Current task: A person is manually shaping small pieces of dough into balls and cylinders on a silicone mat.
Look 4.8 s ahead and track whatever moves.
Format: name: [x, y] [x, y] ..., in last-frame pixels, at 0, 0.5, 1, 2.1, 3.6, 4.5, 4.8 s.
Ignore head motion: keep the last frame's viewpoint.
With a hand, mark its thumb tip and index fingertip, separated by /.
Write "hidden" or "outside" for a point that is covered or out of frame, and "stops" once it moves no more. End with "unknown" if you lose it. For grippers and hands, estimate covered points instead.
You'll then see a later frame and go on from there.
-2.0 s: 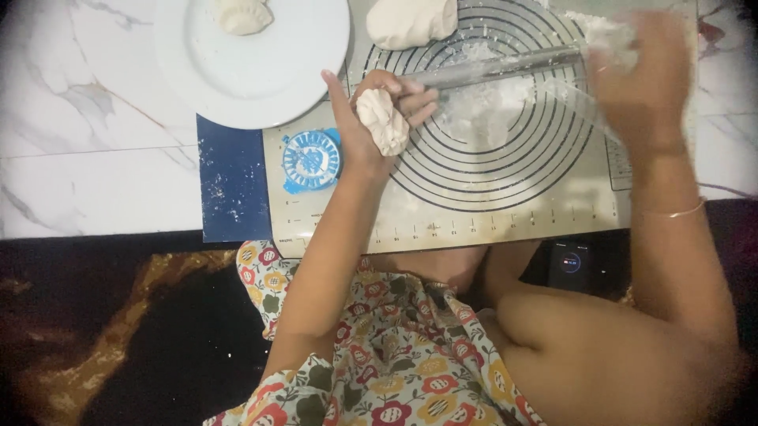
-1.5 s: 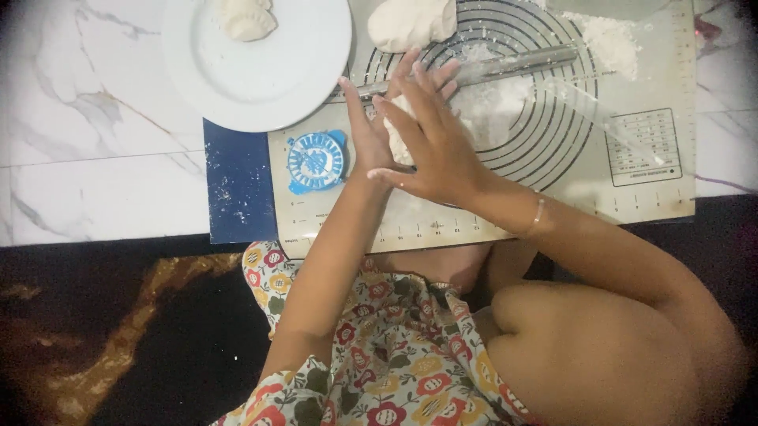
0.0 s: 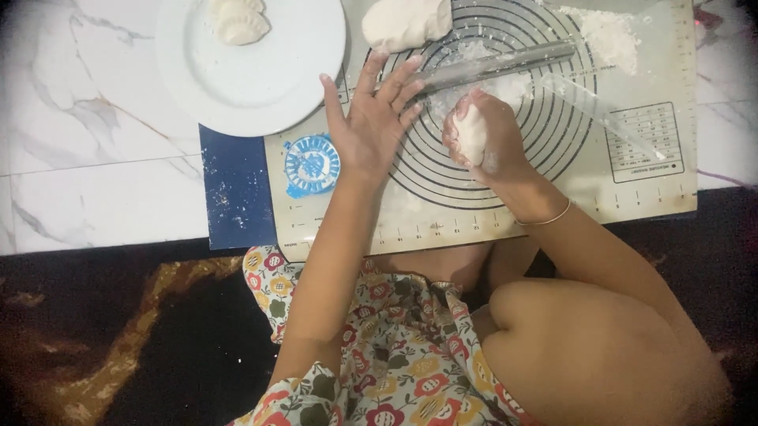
small piece of white dough: [470, 134] [475, 132] [455, 93] [394, 128] [403, 137] [450, 135] [459, 130]
left hand: [322, 80]/[385, 52] [346, 77]/[389, 57] [446, 123]/[433, 55] [357, 79]/[395, 121] [385, 112]/[415, 136] [372, 104]/[414, 88] [375, 105]/[420, 94]
right hand: [476, 91]/[467, 115] [478, 95]/[475, 115] [450, 111]/[487, 57] [446, 143]/[439, 125] [445, 138]/[409, 92] [455, 143]/[419, 107] [461, 134]/[445, 118]

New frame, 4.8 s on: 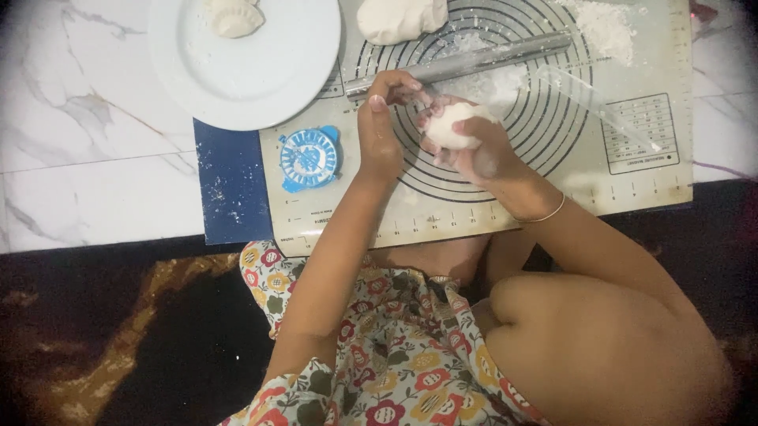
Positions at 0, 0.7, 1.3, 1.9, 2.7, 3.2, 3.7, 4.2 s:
small piece of white dough: [457, 125] [465, 125] [467, 123] [458, 124] [468, 139] [466, 145] stops
left hand: [372, 100]/[417, 88] [378, 99]/[422, 93] [378, 98]/[421, 92] [367, 102]/[413, 94] [371, 99]/[415, 97] [378, 97]/[419, 100] [383, 96]/[423, 98] [397, 100]/[431, 104]
right hand: [459, 129]/[442, 113] [463, 124]/[452, 113] [464, 125]/[455, 111] [473, 109]/[452, 113] [484, 92]/[463, 138] [477, 95]/[461, 147] stops

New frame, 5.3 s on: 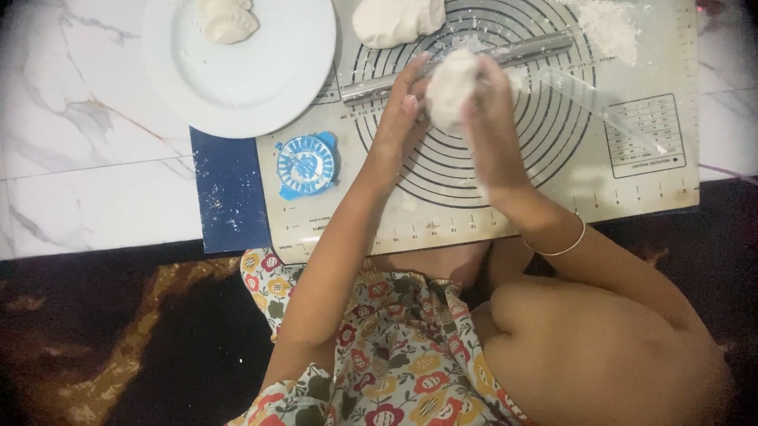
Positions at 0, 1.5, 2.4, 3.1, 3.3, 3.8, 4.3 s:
small piece of white dough: [452, 90] [399, 131] [394, 133] [392, 121] [399, 104] [385, 111] [388, 126]
left hand: [414, 100]/[426, 53] [376, 80]/[397, 104] [361, 78]/[388, 101] [343, 82]/[390, 57] [374, 87]/[394, 56] [348, 70]/[397, 81] [347, 74]/[392, 102]
right hand: [467, 100]/[473, 54] [448, 140]/[434, 125] [442, 140]/[430, 133] [452, 132]/[440, 114] [456, 124]/[442, 110] [466, 118]/[450, 110] [467, 120]/[449, 110]

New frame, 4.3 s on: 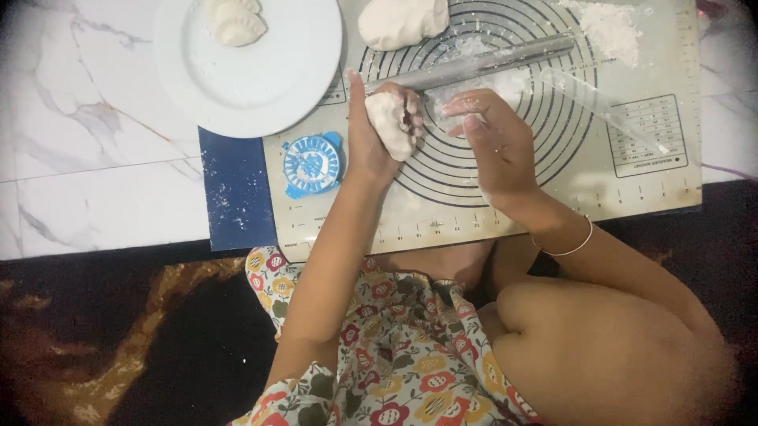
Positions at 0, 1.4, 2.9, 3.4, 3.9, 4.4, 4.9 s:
small piece of white dough: [390, 125] [382, 135] [387, 131] [409, 96] [375, 122] [373, 133] [375, 132]
left hand: [348, 73]/[393, 101] [359, 82]/[386, 130] [352, 75]/[387, 122] [387, 77]/[419, 74] [328, 78]/[378, 113] [338, 79]/[377, 124] [341, 79]/[377, 124]
right hand: [468, 119]/[450, 110] [457, 125]/[436, 130] [455, 129]/[438, 123] stops

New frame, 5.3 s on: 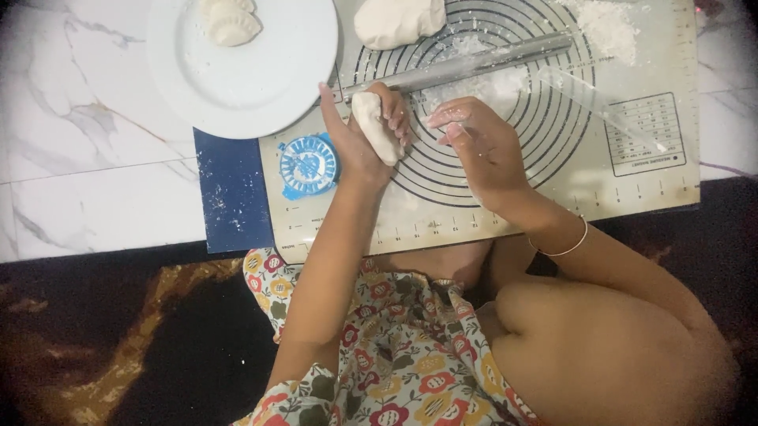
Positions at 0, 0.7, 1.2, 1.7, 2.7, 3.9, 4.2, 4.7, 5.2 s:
small piece of white dough: [374, 128] [374, 134] [373, 128] [377, 131] [401, 87] [380, 122] [397, 130] [455, 128] [465, 131]
left hand: [320, 84]/[381, 116] [324, 80]/[379, 127] [342, 75]/[380, 104] [355, 78]/[380, 120] [379, 78]/[397, 61] [319, 86]/[390, 99] [332, 103]/[393, 79] [338, 98]/[388, 70] [327, 94]/[387, 82]
right hand: [450, 131]/[433, 124] [448, 130]/[431, 126] [450, 131]/[431, 126] [450, 131]/[431, 126] [448, 130]/[432, 129] [433, 143]/[436, 92] [404, 171]/[421, 94] [467, 95]/[451, 73] [464, 115]/[464, 79]

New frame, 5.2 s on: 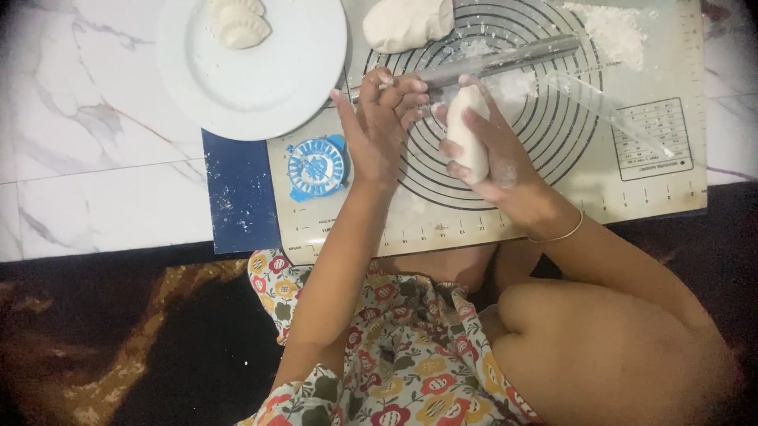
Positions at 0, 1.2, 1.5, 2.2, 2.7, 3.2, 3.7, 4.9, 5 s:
small piece of white dough: [468, 133] [474, 116] [437, 100] [407, 125] [395, 125] [392, 126] [391, 126] [439, 144] [458, 149]
left hand: [331, 95]/[390, 83] [414, 97]/[451, 96] [389, 91]/[460, 102] [396, 98]/[417, 79] [386, 104]/[393, 81] [385, 102]/[390, 82] [380, 92]/[391, 84] [366, 92]/[454, 79] [364, 97]/[450, 81]
right hand: [467, 116]/[467, 81] [486, 63]/[472, 87] [421, 120]/[424, 67] [419, 163]/[415, 110] [421, 172]/[415, 132] [419, 174]/[415, 139] [420, 176]/[412, 143] [414, 165]/[414, 136] [438, 158]/[443, 123]

